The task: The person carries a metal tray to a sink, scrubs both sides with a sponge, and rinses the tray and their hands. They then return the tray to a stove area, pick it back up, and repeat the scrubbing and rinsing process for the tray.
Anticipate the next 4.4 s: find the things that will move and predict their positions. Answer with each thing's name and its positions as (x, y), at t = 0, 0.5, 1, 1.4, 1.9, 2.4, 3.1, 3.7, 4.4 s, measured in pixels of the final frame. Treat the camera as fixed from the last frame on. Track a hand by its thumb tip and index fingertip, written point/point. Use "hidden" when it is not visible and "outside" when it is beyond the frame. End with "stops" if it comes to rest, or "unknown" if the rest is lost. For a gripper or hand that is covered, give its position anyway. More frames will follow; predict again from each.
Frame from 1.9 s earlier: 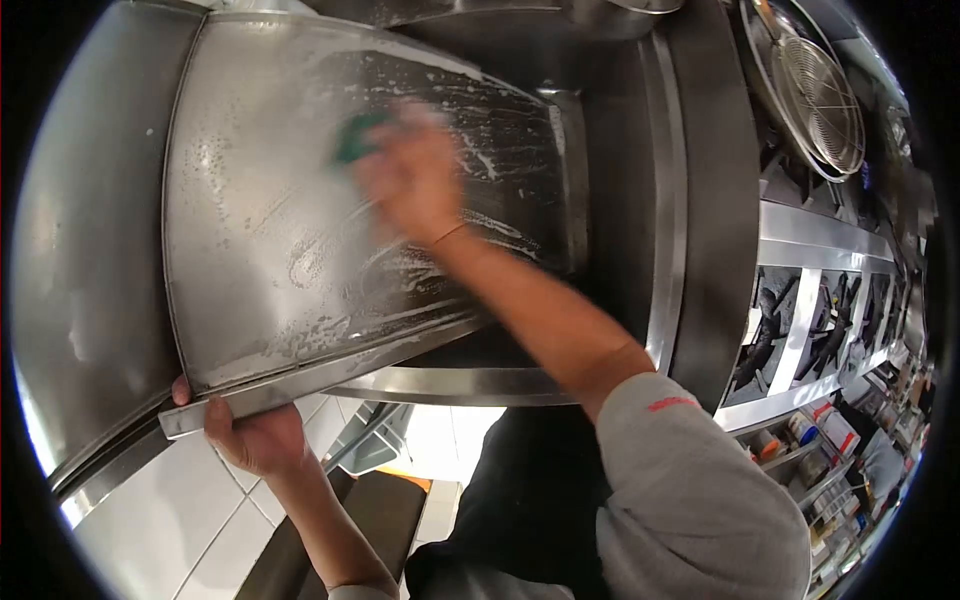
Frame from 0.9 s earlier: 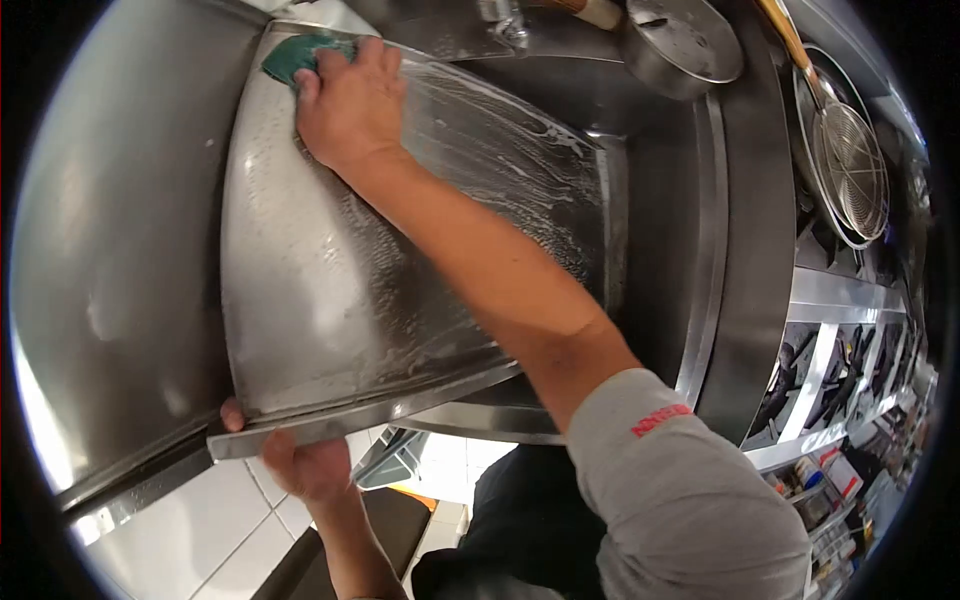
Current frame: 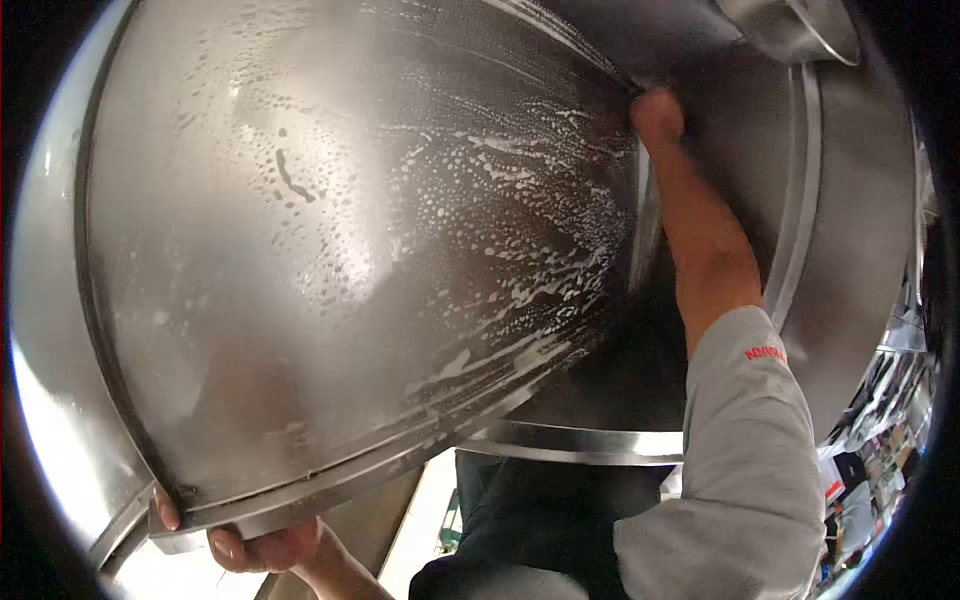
steel tray with thick front lip: (382, 225) (366, 219) (362, 220) (370, 233) (348, 254) (339, 249) (295, 229) (344, 264) (323, 249)
green scouring sponge: (572, 51) (630, 94) (611, 83) (589, 57) (600, 107) (572, 229) (295, 320) (560, 307) hidden
left hand: (236, 530)/(182, 516) (219, 534)/(167, 507) (208, 530)/(159, 493) (208, 522)/(159, 493) (212, 528)/(159, 501) (211, 516)/(157, 478) (149, 531)/(145, 487) (185, 556)/(150, 492) (194, 531)/(146, 470)
right hand: (640, 101)/(644, 111) (618, 107)/(628, 116) (586, 98)/(596, 96) (583, 89)/(600, 77) (601, 160)/(606, 138) (551, 296)/(572, 274) (283, 529)/(244, 494) (531, 392)/(549, 356) (592, 248)/(580, 247)

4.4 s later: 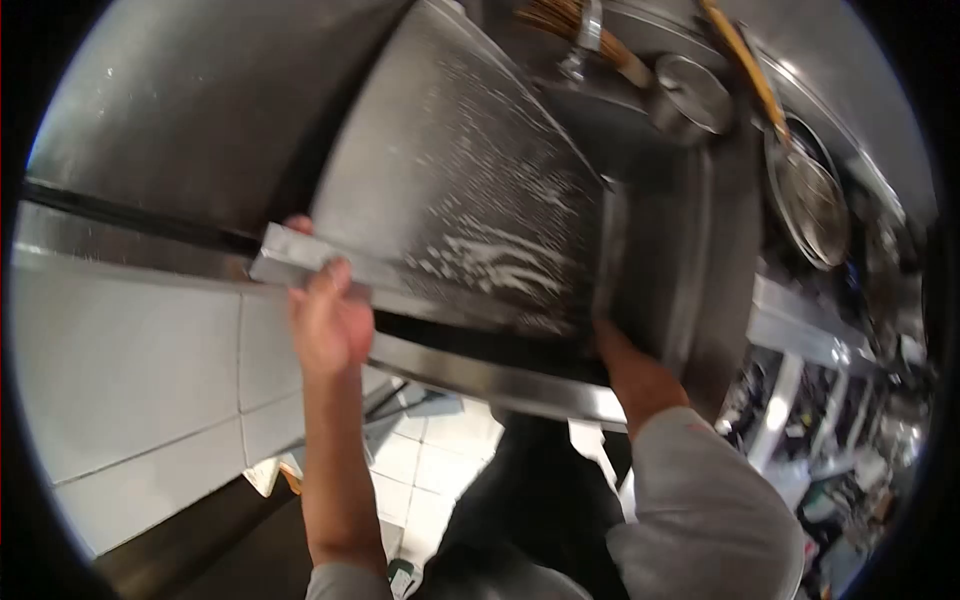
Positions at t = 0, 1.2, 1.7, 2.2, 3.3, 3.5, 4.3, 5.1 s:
steel tray with thick front lip: (465, 195) (414, 152) (419, 142) stops
green scouring sponge: hidden (508, 273) (707, 114) stops
chrome faucet handle: (573, 67) (573, 67) (573, 67) (654, 91) (607, 83) stops
left hand: (339, 265)/(312, 217) (435, 288)/(410, 333) (469, 325)/(461, 327) (530, 325)/(520, 326) (608, 101)/(620, 103) (617, 99)/(629, 100) (554, 235)/(565, 236) (429, 450)/(444, 448)
right hand: (575, 291)/(566, 292) (508, 272)/(504, 275) (713, 128)/(728, 122) (643, 110)/(644, 108) (628, 102)/(615, 102) (640, 105)/(627, 101) (615, 120)/(599, 118) (619, 99)/(591, 102)

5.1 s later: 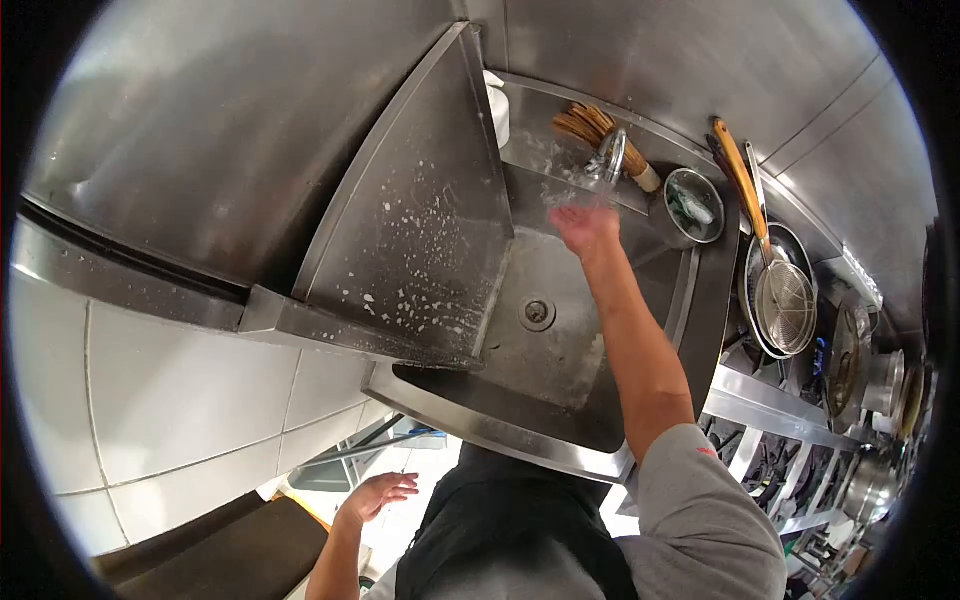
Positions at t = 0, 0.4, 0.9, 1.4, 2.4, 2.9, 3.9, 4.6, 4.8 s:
left hand: (398, 478)/(411, 478) (383, 542)/(387, 540) (363, 512)/(368, 509) (374, 534)/(379, 531) (370, 536)/(374, 532) (367, 537)/(372, 533) (382, 511)/(387, 509) (385, 378)/(394, 375) (431, 377)/(435, 371)
right hand: (601, 192)/(576, 190) (598, 204)/(588, 202) (582, 201)/(564, 200) (589, 195)/(579, 192) (555, 207)/(540, 213) (574, 230)/(567, 231) (582, 236)/(576, 233) (401, 371)/(406, 369) (533, 293)/(527, 293)

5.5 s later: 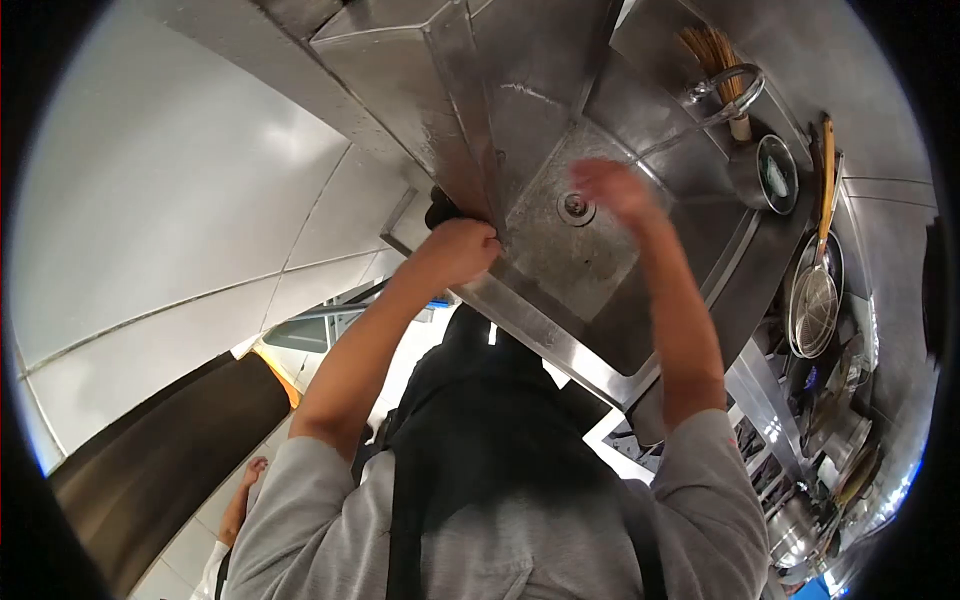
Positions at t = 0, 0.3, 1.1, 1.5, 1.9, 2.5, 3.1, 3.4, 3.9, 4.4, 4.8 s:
left hand: (492, 244)/(489, 241) (448, 214)/(476, 219) (454, 203)/(486, 206) (460, 204)/(487, 193) (405, 352)/(406, 341) (349, 366)/(353, 362) (344, 409)/(346, 403) (355, 396)/(359, 384) (458, 401)/(456, 389) (543, 459)/(539, 450) (607, 471)/(600, 466)
right hand: (598, 171)/(581, 164) (660, 124)/(644, 124) (613, 22)/(569, 20) (682, 119)/(673, 113) (706, 101)/(707, 91) (598, 302)/(615, 280) (544, 496)/(545, 498) (514, 531)/(512, 533) (541, 550)/(539, 546) (580, 568)/(578, 561) (568, 559)/(563, 556)

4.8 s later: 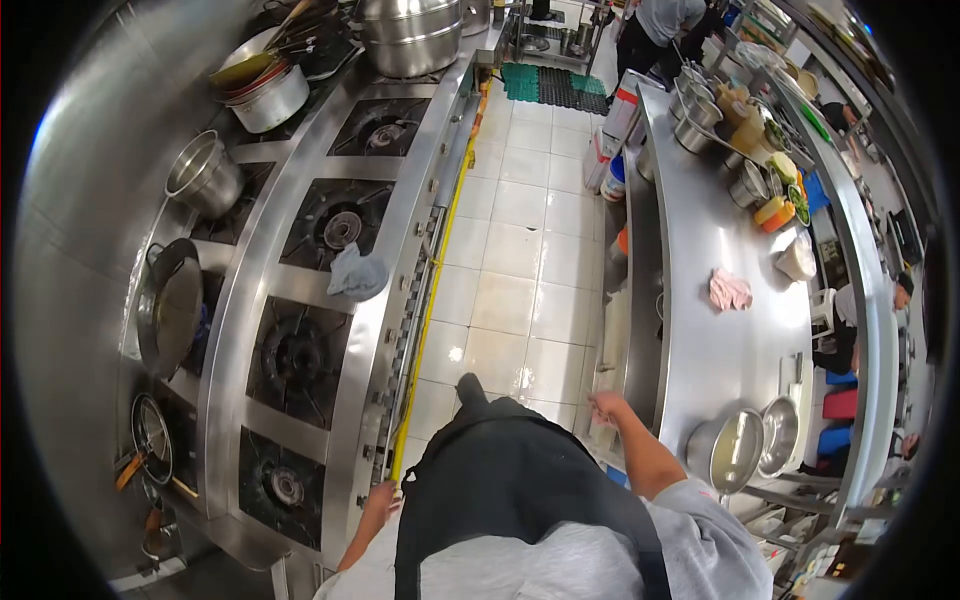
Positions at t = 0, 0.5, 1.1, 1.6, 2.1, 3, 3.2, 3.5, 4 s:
flat steel drip tray: hidden hidden (462, 144) (463, 149) (483, 149) (547, 99) (547, 87) (519, 84) (415, 161)
left hand: (391, 480)/(398, 480) (440, 268)/(441, 268) (456, 280)/(444, 292) (479, 213)/(460, 203) (495, 169)/(485, 152) (489, 117)/(488, 136) (480, 101)/(483, 125) (432, 97)/(435, 127) (316, 246)/(337, 271)
right hand: (585, 401)/(588, 403) (592, 353)/(595, 360) (466, 154)/(469, 162) (461, 148)/(458, 154) (502, 155)/(499, 161) (600, 103)/(600, 103) (613, 90)/(616, 92) (604, 70)/(609, 72) (489, 95)/(497, 93)

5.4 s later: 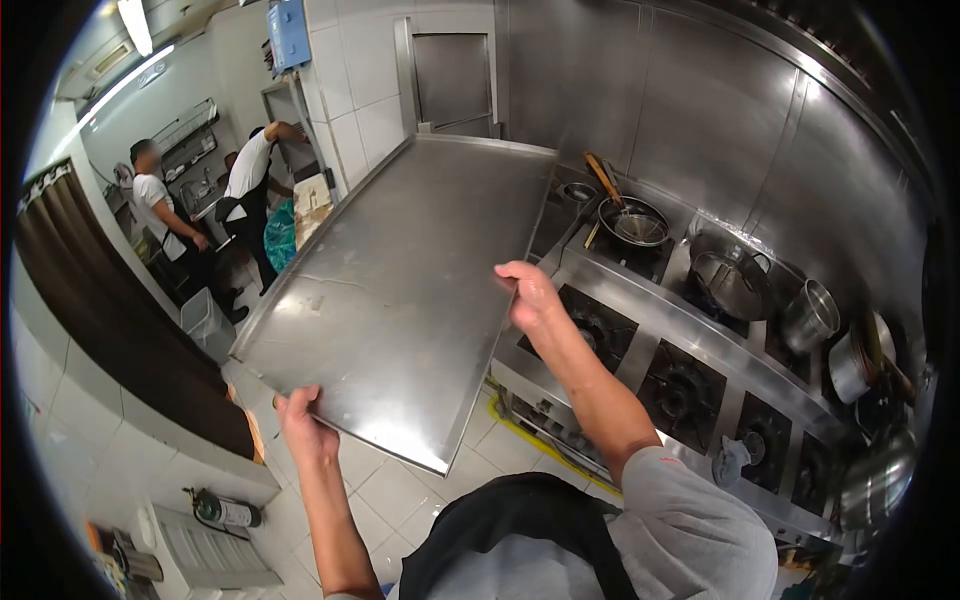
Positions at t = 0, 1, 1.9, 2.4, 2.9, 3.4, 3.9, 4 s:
green scouring sponge: hidden (579, 194) (579, 194) (577, 194) (584, 208) (535, 164) (498, 184) (519, 213)
flat steel drip tray: (408, 285) (467, 181) (490, 198) (497, 195) (497, 190) (488, 191) (482, 197) (482, 196)
left hand: (311, 386)/(299, 366) (448, 135)/(450, 135) (481, 161)/(485, 162) (486, 157)/(478, 164) (482, 153)/(475, 164) stops
right hand: (500, 268)/(498, 267) (483, 238)/(473, 241) (519, 194)/(518, 207) (572, 199)/(576, 196) (578, 212)/(583, 214) (536, 165)/(542, 165) (494, 194)/(501, 193) (509, 215)/(515, 216)

